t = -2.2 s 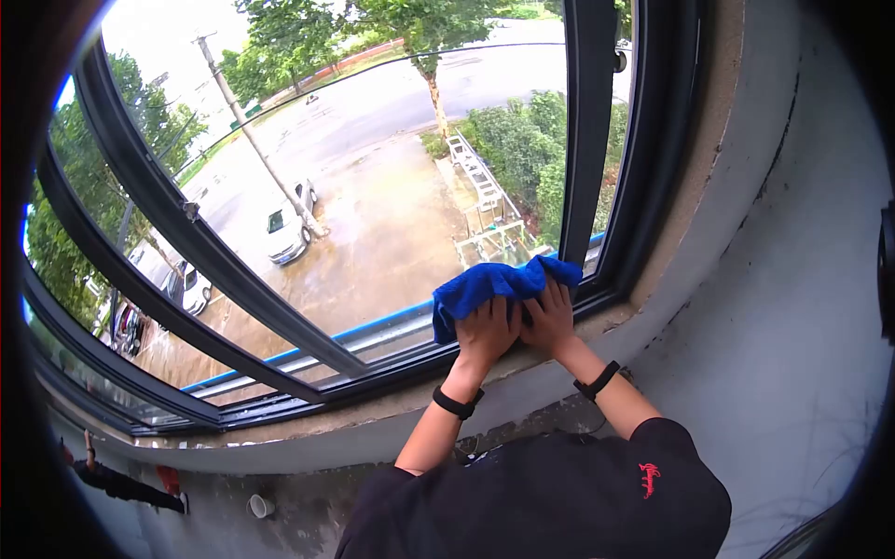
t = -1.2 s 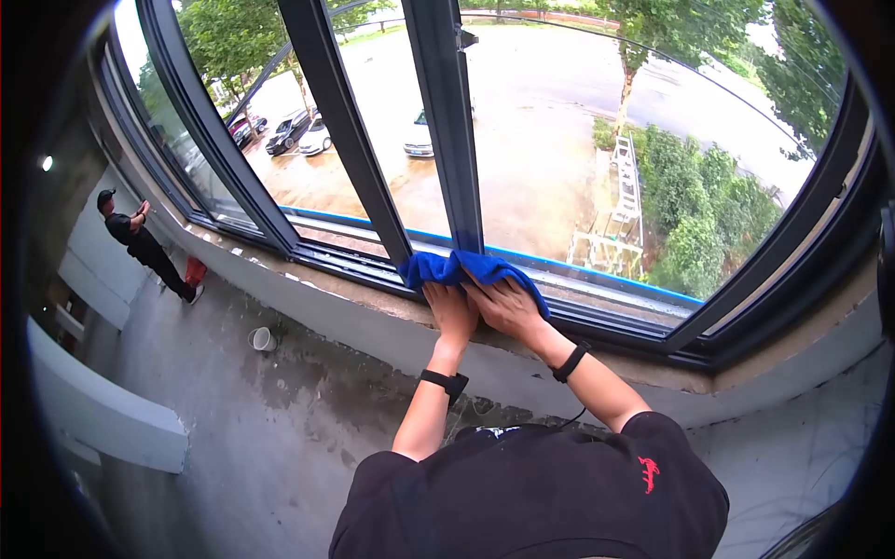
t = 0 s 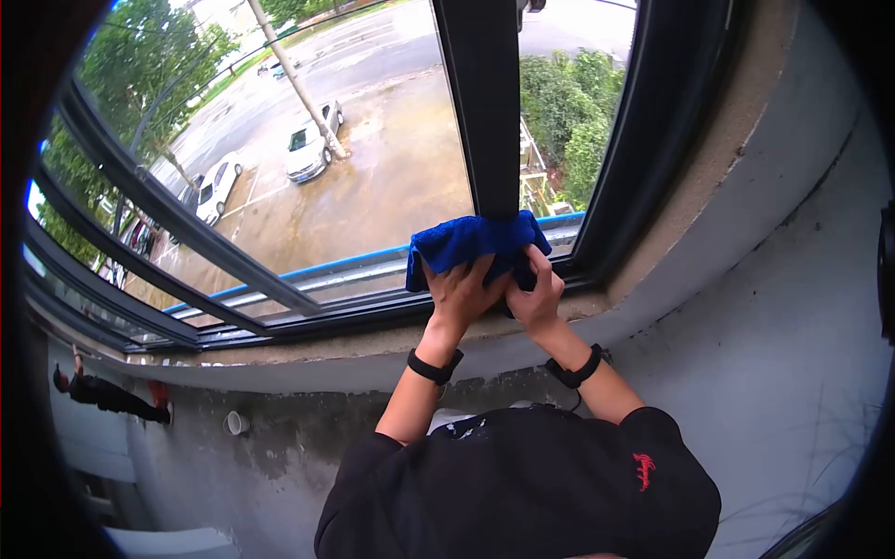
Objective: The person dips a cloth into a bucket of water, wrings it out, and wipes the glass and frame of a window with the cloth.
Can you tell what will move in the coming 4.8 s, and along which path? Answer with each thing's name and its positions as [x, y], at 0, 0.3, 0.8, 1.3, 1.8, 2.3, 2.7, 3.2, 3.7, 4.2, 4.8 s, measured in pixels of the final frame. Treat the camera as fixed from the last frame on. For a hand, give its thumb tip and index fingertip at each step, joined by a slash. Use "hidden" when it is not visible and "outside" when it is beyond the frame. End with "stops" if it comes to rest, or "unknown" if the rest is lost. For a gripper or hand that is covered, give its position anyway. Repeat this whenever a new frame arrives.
blue cloth: [478, 245] [412, 260] [313, 281] [285, 297] [320, 255] [317, 195] [299, 211] [307, 225] [216, 164] [278, 200] [251, 162]
sliding window sash with metal latch: [287, 133] [211, 207] [137, 260] [119, 287] [93, 287] stops
left hand: [505, 269]/[494, 243] [445, 278]/[427, 254] [342, 300]/[321, 279] [308, 313]/[290, 296] [359, 285]/[329, 252] [324, 206]/[298, 189] [296, 222]/[275, 208] [300, 236]/[278, 220] [213, 163]/[180, 145] [286, 214]/[252, 196] [264, 167]/[223, 144]
right hand: [510, 272]/[527, 244] [452, 283]/[458, 256] [348, 299]/[340, 282] [320, 311]/[309, 294] [352, 283]/[349, 253] [345, 219]/[333, 183] [310, 227]/[298, 199] [324, 248]/[313, 222] [226, 174]/[197, 143] [289, 214]/[270, 182] [276, 178]/[246, 143]

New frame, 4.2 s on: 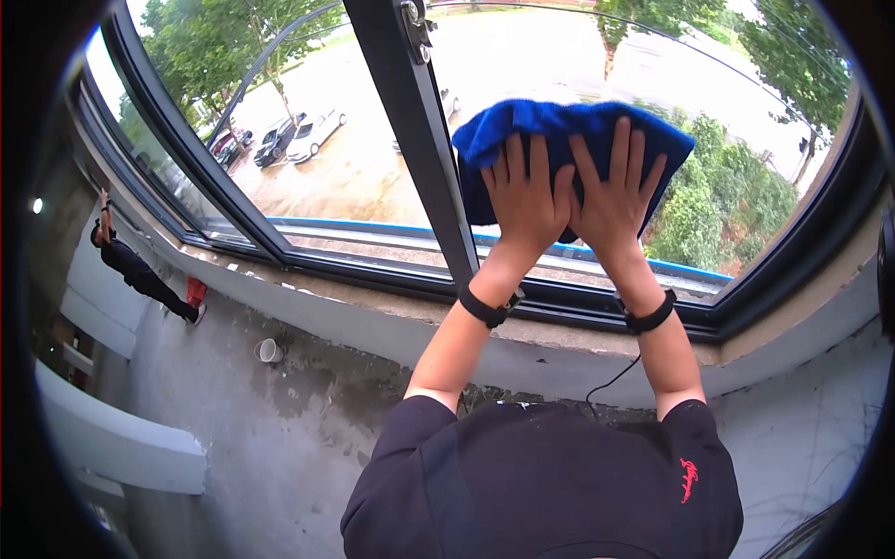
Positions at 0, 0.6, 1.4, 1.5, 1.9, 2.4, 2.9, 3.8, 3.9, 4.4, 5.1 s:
blue cloth: [566, 154] [585, 106] [710, 180] [694, 211] [727, 196] [803, 102] [724, 222] [535, 237] [543, 238] [692, 269] [546, 234]
left hand: [568, 171]/[534, 135] [592, 119]/[565, 70] [699, 184]/[685, 145] [686, 219]/[673, 187] [715, 202]/[706, 166] unknown
right hand: [568, 173]/[570, 134] [595, 135]/[599, 87] [705, 200]/[724, 169] [689, 232]/[707, 205] [721, 221]/[743, 191] unknown

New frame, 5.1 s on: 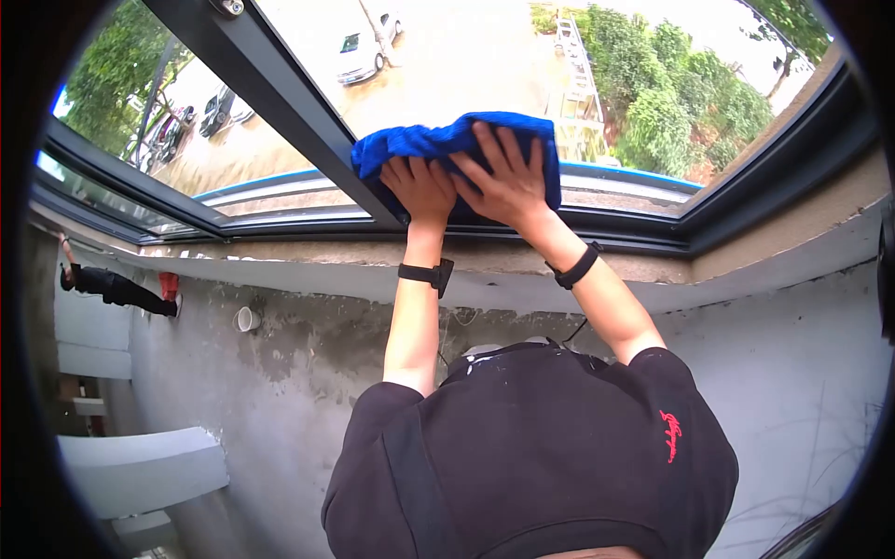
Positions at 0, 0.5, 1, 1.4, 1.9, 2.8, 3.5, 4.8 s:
blue cloth: [459, 154] [527, 160] [658, 192] [542, 185] [543, 84] [460, 121] [508, 118] [440, 159]
plain dark-framed sliding window sash: [545, 56] [545, 56] [545, 56] [545, 56] [545, 56] [532, 12] [462, 4] [268, 40]
left hand: [447, 158]/[426, 139] [520, 171]/[502, 145] [654, 215]/[670, 193] [522, 190]/[512, 170] [499, 95]/[461, 65] [478, 118]/[414, 76] [513, 114]/[457, 70] [437, 144]/[389, 111]
right hand: [465, 178]/[464, 154] [537, 191]/[532, 173] [649, 213]/[674, 199] [534, 202]/[545, 181] [558, 134]/[564, 96] [712, 158]/[773, 155] [610, 177]/[694, 128] [471, 128]/[466, 124]

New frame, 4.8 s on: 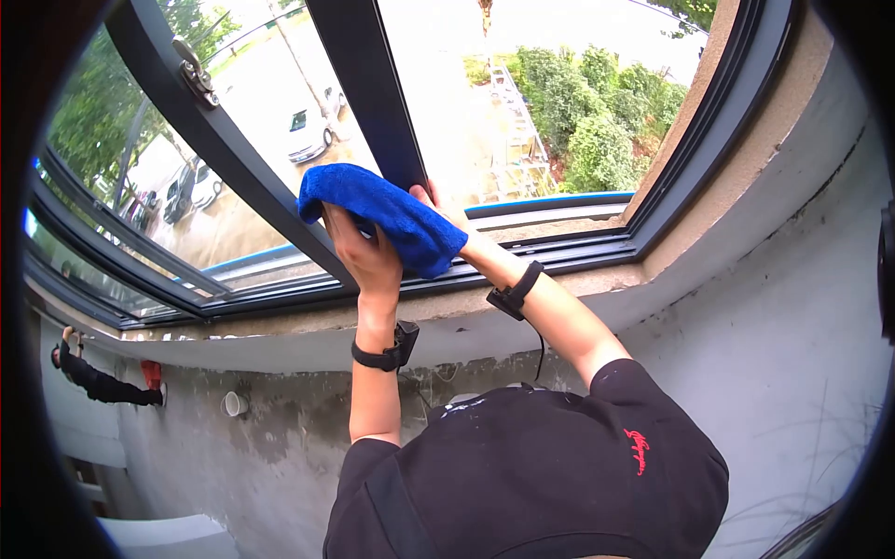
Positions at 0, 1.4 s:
blue cloth: [385, 217] [255, 277]
plain dark-framed sliding window sash: [231, 126] [202, 187]
left hand: [380, 205]/[338, 182] [256, 274]/[230, 253]
right hand: [409, 187]/[406, 185] [317, 265]/[332, 205]

